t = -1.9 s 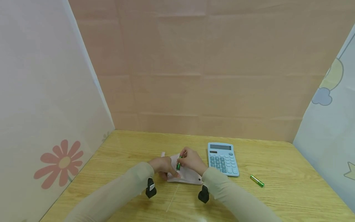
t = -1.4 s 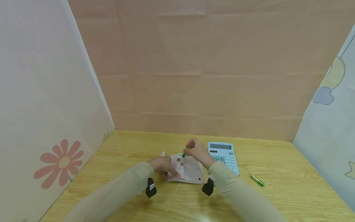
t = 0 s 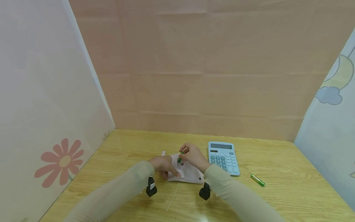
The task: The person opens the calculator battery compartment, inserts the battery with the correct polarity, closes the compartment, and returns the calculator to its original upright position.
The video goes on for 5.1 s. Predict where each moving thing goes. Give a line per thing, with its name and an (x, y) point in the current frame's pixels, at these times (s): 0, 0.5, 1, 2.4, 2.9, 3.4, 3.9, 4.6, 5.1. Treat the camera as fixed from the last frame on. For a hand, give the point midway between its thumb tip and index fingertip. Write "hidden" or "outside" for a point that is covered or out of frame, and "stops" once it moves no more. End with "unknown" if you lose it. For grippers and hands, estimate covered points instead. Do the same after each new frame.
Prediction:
green battery: (181, 157) (181, 157) (179, 161) hidden hidden hidden hidden hidden (178, 164)
right hand: (182, 156) (180, 160) (180, 160) (179, 169) stops

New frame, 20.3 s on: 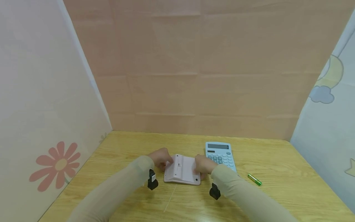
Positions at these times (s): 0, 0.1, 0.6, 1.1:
pink calculator: (183, 169) (182, 169) (177, 167) (178, 164)
pink battery cover: (177, 165) (176, 165) (172, 162) (172, 160)
left hand: (173, 163) (173, 163) (169, 161) (169, 157)
right hand: (198, 171) (198, 171) (192, 171) (193, 166)

